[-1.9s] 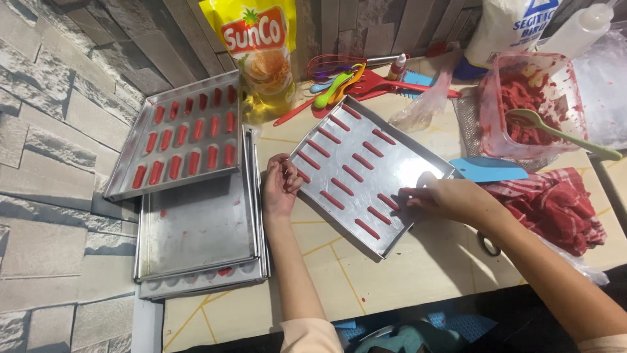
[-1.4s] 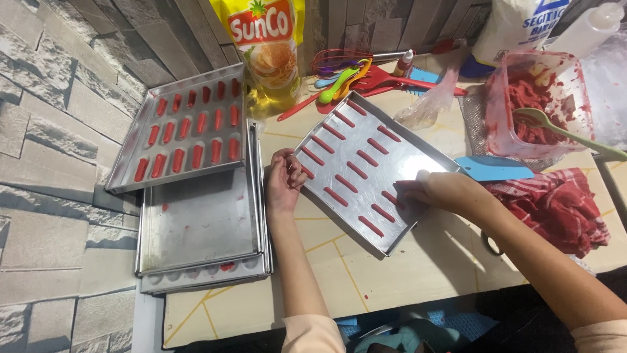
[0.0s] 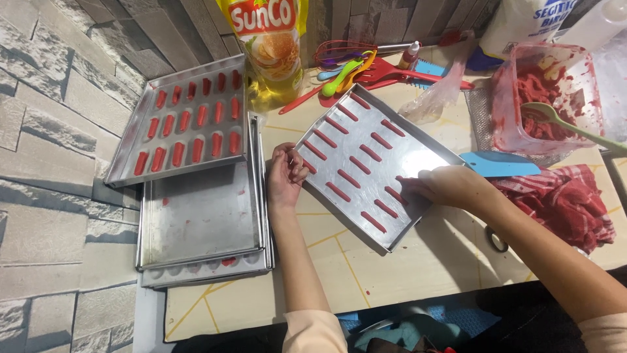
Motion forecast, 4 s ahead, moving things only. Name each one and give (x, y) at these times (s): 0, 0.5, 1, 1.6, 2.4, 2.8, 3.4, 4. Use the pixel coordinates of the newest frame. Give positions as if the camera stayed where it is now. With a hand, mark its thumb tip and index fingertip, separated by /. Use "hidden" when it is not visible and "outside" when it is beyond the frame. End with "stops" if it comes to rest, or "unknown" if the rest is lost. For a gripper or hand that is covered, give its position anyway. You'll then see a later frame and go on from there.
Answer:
plastic piping bag with red batter: (411, 183) (414, 186) (416, 190) (419, 194) (522, 227) (505, 221) (516, 223) (510, 221)
right hand: (403, 190)/(424, 189) (411, 190)/(430, 187) (415, 195)/(432, 191) (423, 185)/(436, 190) (462, 181)/(427, 179) (447, 168)/(412, 174) (436, 182)/(422, 167) (426, 174)/(412, 165)

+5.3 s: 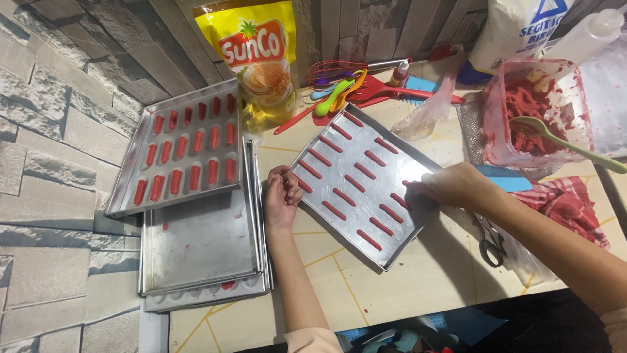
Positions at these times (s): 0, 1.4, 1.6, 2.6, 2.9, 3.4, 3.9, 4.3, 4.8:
plastic piping bag with red batter: (505, 237) (514, 239) (516, 239) (527, 219) (523, 217) (522, 218) (519, 221) stops
right hand: (428, 186)/(426, 188) (450, 188)/(439, 193) (446, 188)/(437, 198) (455, 186)/(457, 183) (456, 177)/(459, 173) (456, 167)/(461, 170) (438, 170)/(443, 174) (440, 173)/(441, 173) (442, 173)/(423, 172)

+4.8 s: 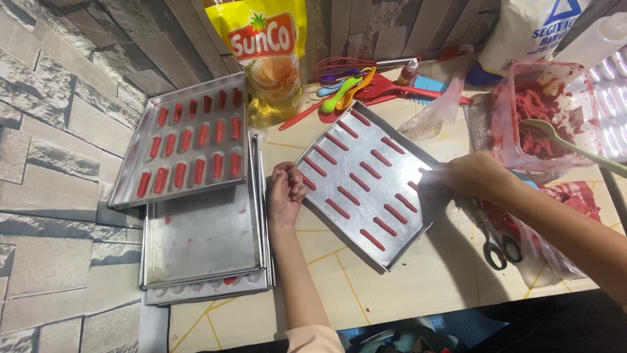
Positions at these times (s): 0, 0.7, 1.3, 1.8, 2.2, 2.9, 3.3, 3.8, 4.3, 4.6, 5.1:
flat metal baking tray with piped red strips: (370, 183) (370, 183) (370, 183) (372, 187) (378, 191) (369, 191) (372, 210) (363, 223) (369, 243) (377, 255) (371, 243)
plastic piping bag with red batter: (524, 227) (529, 233) (535, 230) (532, 222) (547, 232) (493, 258) (490, 250) (488, 248) (473, 283) (469, 302) (460, 281)
left hand: (285, 171)/(291, 164) (285, 171)/(291, 164) (285, 171)/(291, 164) (287, 171)/(292, 164) (297, 184)/(302, 180) (331, 227)/(320, 226) (321, 232)/(312, 232) (298, 251)/(285, 238) (314, 284)/(283, 261) (326, 287)/(299, 259) (314, 268)/(301, 253)
right hand: (447, 175)/(428, 173) (446, 175)/(460, 185) (441, 185)/(466, 188) (451, 199)/(463, 195) (499, 215)/(482, 183) (488, 218)/(473, 237) (488, 215)/(473, 233) (486, 215)/(473, 231) (463, 262)/(451, 249) (452, 281)/(445, 266) (447, 266)/(437, 241)

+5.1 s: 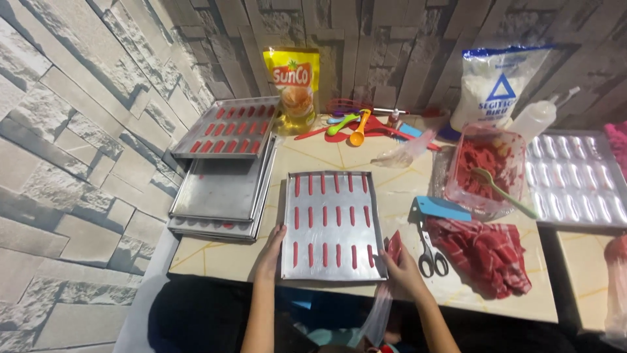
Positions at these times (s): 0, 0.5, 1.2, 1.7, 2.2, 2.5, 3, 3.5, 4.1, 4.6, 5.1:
flat metal baking tray with piped red strips: (331, 225) (332, 219) (331, 218) (329, 220) (315, 204) (283, 188) (226, 128) (210, 126) (217, 121) (218, 116) (221, 114)
plastic piping bag with red batter: (390, 270) (390, 246) (385, 245) (390, 240) (372, 238) (364, 243) (375, 252) stops
left hand: (285, 226)/(282, 224) (284, 223)/(282, 222) (287, 231)/(292, 235) (270, 265)/(294, 248) (289, 268)/(294, 253) (252, 250)/(256, 234) (191, 174)/(194, 169) (172, 165)/(180, 155) (180, 153)/(188, 146) (188, 143)/(191, 142) (192, 142)/(193, 148)
right hand: (380, 252)/(383, 239) (381, 248)/(382, 238) (379, 246)/(385, 235) (384, 241)/(387, 231) (367, 240)/(370, 217) (366, 233)/(363, 236) (380, 230)/(372, 238) stops

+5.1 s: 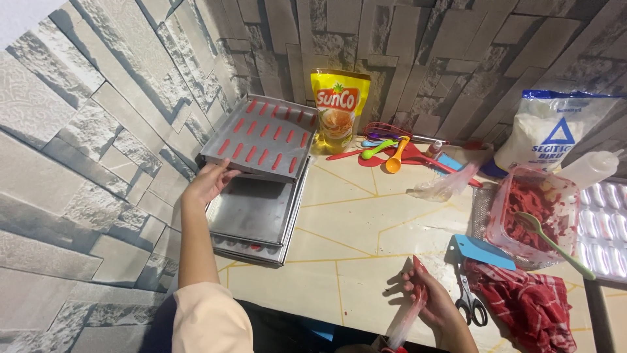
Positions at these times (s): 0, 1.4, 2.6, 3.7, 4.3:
flat metal baking tray with piped red strips: (263, 135) (261, 148) stops
plastic piping bag with red batter: (416, 295) (410, 305) (416, 308) (430, 273) (430, 273)
empty flat metal baking tray: (252, 209) (244, 213) (238, 206) (237, 211) (247, 215)
left hand: (228, 160)/(226, 164) (263, 245)/(265, 243) (246, 222)/(258, 222) (262, 239)/(265, 235) (233, 192)/(229, 180)
right hand: (417, 268)/(410, 273) (414, 272)/(405, 280) (419, 269)/(417, 274) (315, 247)/(312, 222) (271, 242)/(275, 233)

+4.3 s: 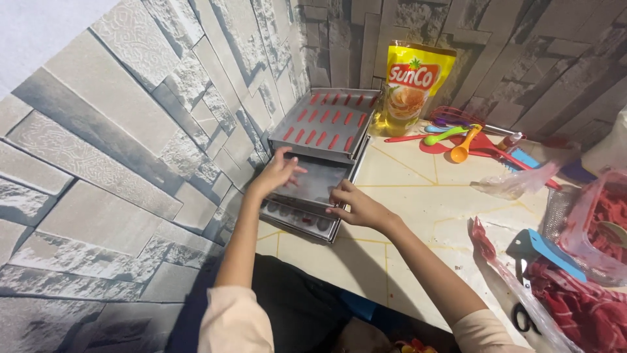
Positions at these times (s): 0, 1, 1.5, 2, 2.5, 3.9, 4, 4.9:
plastic piping bag with red batter: (495, 263) (495, 263) (495, 263) (495, 263) (526, 274) outside stops
empty flat metal baking tray: (313, 181) (372, 203) (441, 256) (435, 256) (435, 256) (428, 256) (430, 255) (434, 259)
red checkered cloth: (583, 309) (583, 309) (583, 309) (583, 309) (583, 309) outside outside outside
left hand: (296, 158)/(291, 148) (296, 136)/(301, 129) (299, 147)/(299, 138) (317, 170)/(313, 162) (377, 272)/(382, 257) (375, 267)/(372, 248) (376, 268)/(373, 248) (381, 271)/(379, 253)
right hand: (329, 212)/(333, 204) (391, 270)/(398, 267) (459, 340)/(470, 340) (488, 345)/(485, 320) (496, 290)/(487, 265) outside outside outside

